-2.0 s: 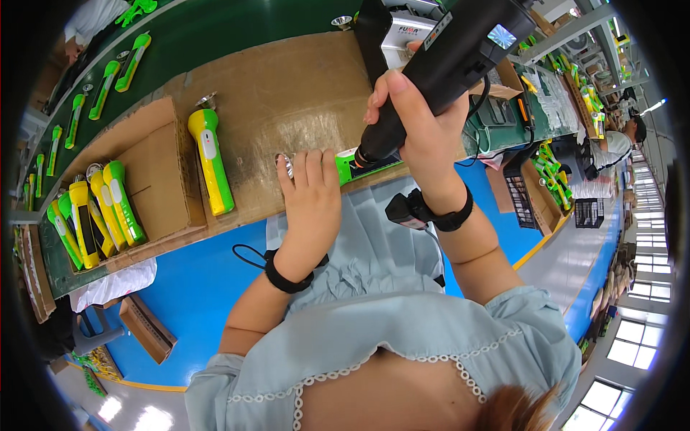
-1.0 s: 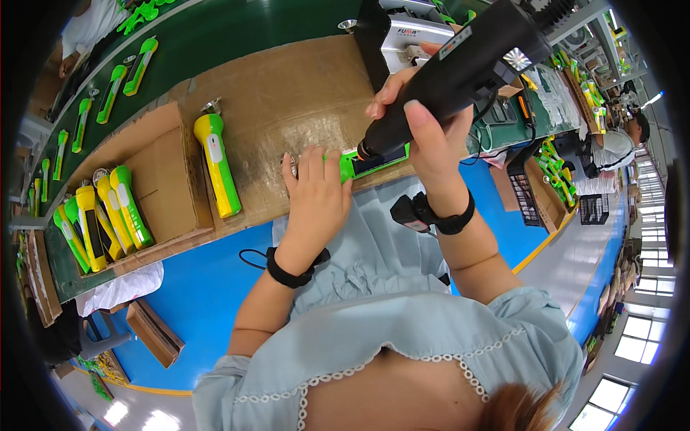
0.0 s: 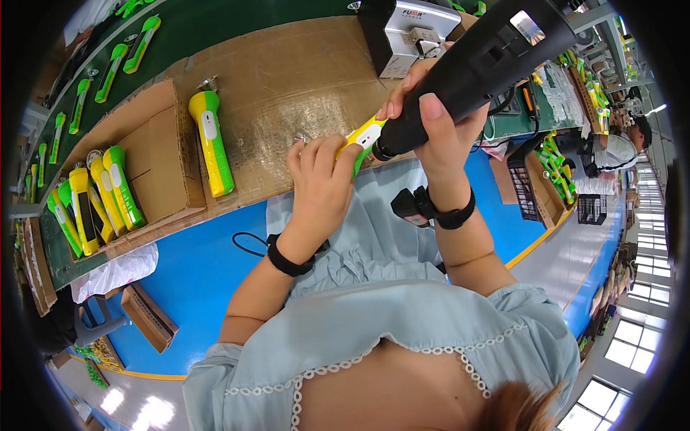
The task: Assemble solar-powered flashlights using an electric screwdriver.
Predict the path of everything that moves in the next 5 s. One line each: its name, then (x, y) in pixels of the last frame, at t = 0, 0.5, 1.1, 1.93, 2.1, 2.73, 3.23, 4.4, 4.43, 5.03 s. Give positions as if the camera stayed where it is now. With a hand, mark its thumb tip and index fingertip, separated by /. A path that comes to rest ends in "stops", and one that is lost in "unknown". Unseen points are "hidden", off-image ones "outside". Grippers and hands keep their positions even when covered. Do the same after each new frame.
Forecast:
black electric screwdriver: (474, 67) (441, 43) (433, 26) (388, 21) (377, 15) (511, 61) (520, 24) (491, 73) (489, 71) (516, 58)
green and yellow solar flashlight: (356, 145) (341, 140) (340, 120) (348, 123) (352, 119) outside outside stops
yellow solar flashlight with green back: (211, 142) (211, 142) (211, 142) (211, 142) (211, 142) (211, 142) (225, 140) (351, 115) stops
left hand: (348, 172)/(356, 150) (339, 156)/(335, 129) (340, 136)/(329, 110) (341, 144)/(333, 109) (339, 143)/(331, 107) (343, 22)/(306, 14) (240, 146)/(226, 134) (363, 132)/(356, 103) stops
right hand: (423, 100)/(422, 68) (390, 74)/(419, 30) (377, 33)/(414, 6) (342, 46)/(356, 12) (333, 45)/(352, 10) (460, 70)/(495, 42) (479, 13)/(504, 12) (449, 72)/(474, 44) (444, 72)/(470, 45) (474, 47)/(498, 26)

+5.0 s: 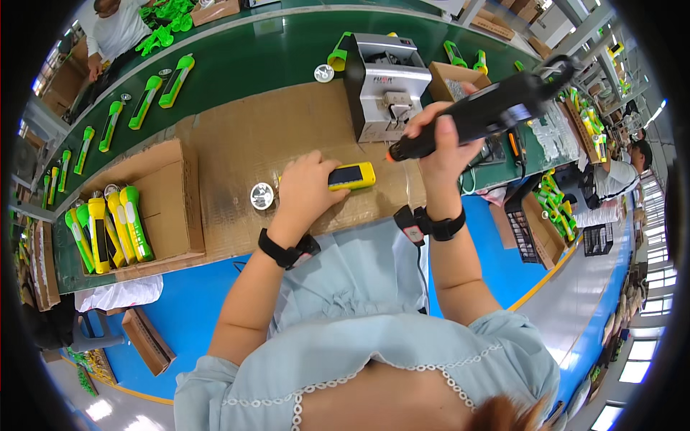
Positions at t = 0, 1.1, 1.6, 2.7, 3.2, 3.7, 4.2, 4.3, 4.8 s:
black electric screwdriver: (474, 116) (444, 109) (423, 106) (445, 52) (435, 99) (391, 110) (376, 109) (375, 107) (375, 119)
yellow solar flashlight with green back: (327, 181) (328, 190) (329, 188) (347, 186) (348, 189) (337, 188) (340, 188) (341, 186) (347, 182)
left hand: (343, 190)/(337, 167) (373, 197)/(367, 174) (376, 200)/(365, 175) (328, 197)/(319, 170) (327, 199)/(325, 173) (327, 193)/(326, 168) (328, 196)/(326, 168) (327, 195)/(325, 168) (326, 201)/(325, 173)
right hand: (430, 113)/(458, 84) (406, 117)/(429, 89) (380, 120)/(410, 92) (421, 46)/(442, 39) (387, 103)/(418, 83) (339, 129)/(374, 99) (331, 125)/(361, 102) (330, 125)/(360, 102) (328, 143)/(357, 113)

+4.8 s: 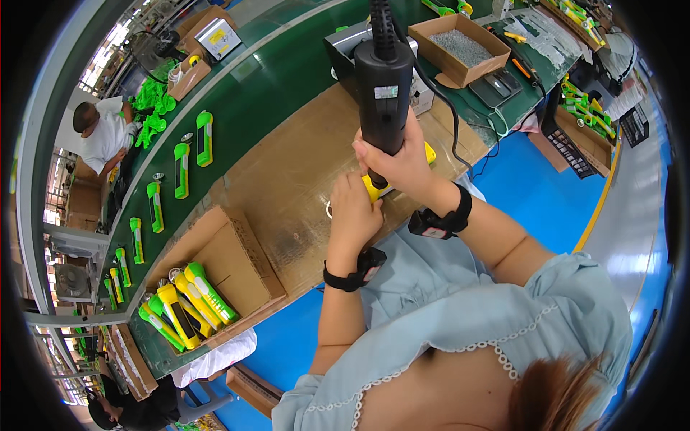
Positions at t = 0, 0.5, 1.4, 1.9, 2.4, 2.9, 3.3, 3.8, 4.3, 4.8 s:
black electric screwdriver: (383, 108) (492, 47) (414, 74) (366, 100) (347, 89) (350, 100) (489, 61) (485, 61) (510, 81) (446, 43)
yellow solar flashlight with green back: (386, 178) (387, 175) (385, 179) (383, 184) (384, 177) (386, 177) (335, 189) (317, 66) stops
green and yellow solar flashlight: (204, 138) (204, 138) (204, 138) (204, 138) (204, 138) (204, 138) (204, 138) (206, 120) (227, 112) (298, 142)
green and yellow solar flashlight: (181, 170) (181, 170) (181, 170) (181, 170) (181, 170) (181, 170) (181, 170) (181, 170) (207, 133) (261, 157)
left hand: (377, 201)/(364, 176) (374, 204)/(363, 174) (367, 208)/(361, 175) (372, 210)/(363, 175) (372, 205)/(359, 173) (375, 203)/(362, 174) (336, 218)/(321, 207) (247, 131)/(211, 141) (243, 135)/(222, 144) (296, 175)/(271, 183)
right hand: (352, 150)/(365, 110) (424, 78)/(439, 36) (378, 87)/(392, 55) (338, 124)/(355, 76) (325, 132)/(340, 85) (330, 139)/(339, 100) (462, 90)/(447, 32) (456, 78)/(467, 43) (483, 88)/(492, 58) (422, 62)/(432, 31)

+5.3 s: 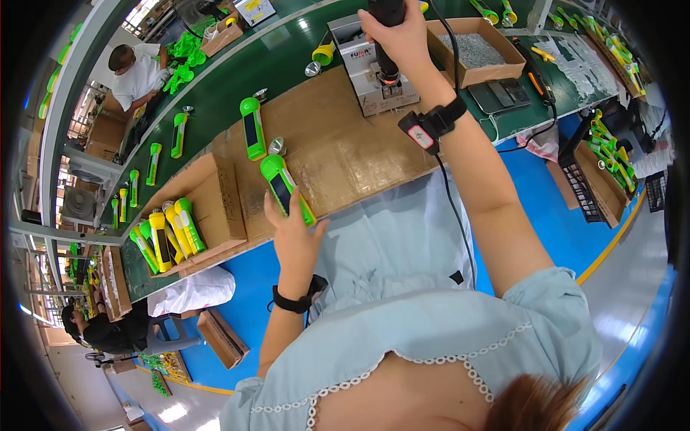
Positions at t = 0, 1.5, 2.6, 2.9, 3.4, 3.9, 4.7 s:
black electric screwdriver: (386, 16) (406, 90) (398, 19) (407, 64) (398, 67) (396, 70) (400, 79)
green and yellow solar flashlight: (286, 190) (321, 167) (327, 162) (327, 166) (320, 172) (316, 172) (321, 178)
left hand: (315, 219)/(296, 188) (384, 163)/(368, 145) (386, 166)/(368, 146) (385, 167)/(369, 145) (386, 168)/(371, 143) (387, 171)/(373, 146) (388, 183)/(380, 154)
right hand: (362, 13)/outside (370, 103)/(380, 77) (373, 13)/outside (363, 74)/(386, 52) (363, 73)/(378, 47) (374, 82)/(369, 49) (408, 109)/(369, 70)

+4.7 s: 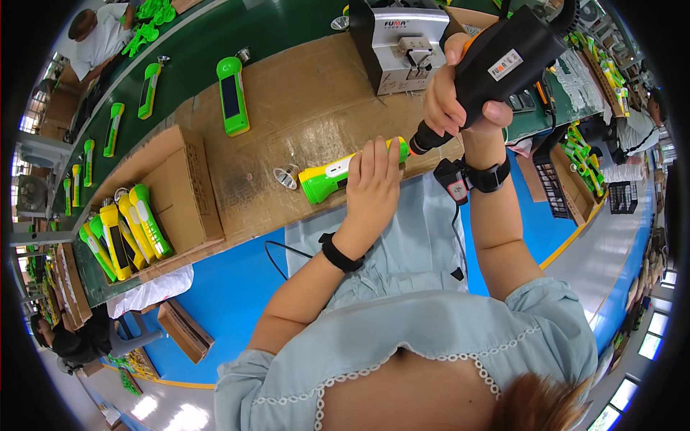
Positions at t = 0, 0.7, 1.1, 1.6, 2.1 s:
black electric screwdriver: (491, 75) (428, 46) (439, 58) outside (465, 29)
green and yellow solar flashlight: (353, 170) (347, 153) (347, 152) (349, 152) (358, 173)
left hand: (395, 172)/(393, 140) (397, 154)/(386, 128) (399, 153)/(384, 129) (360, 163)/(343, 130) (340, 198)/(327, 173)
right hand: (496, 113)/(447, 50) (394, 67)/(388, 37) (405, 73)/(401, 35) outside (445, 6)/outside

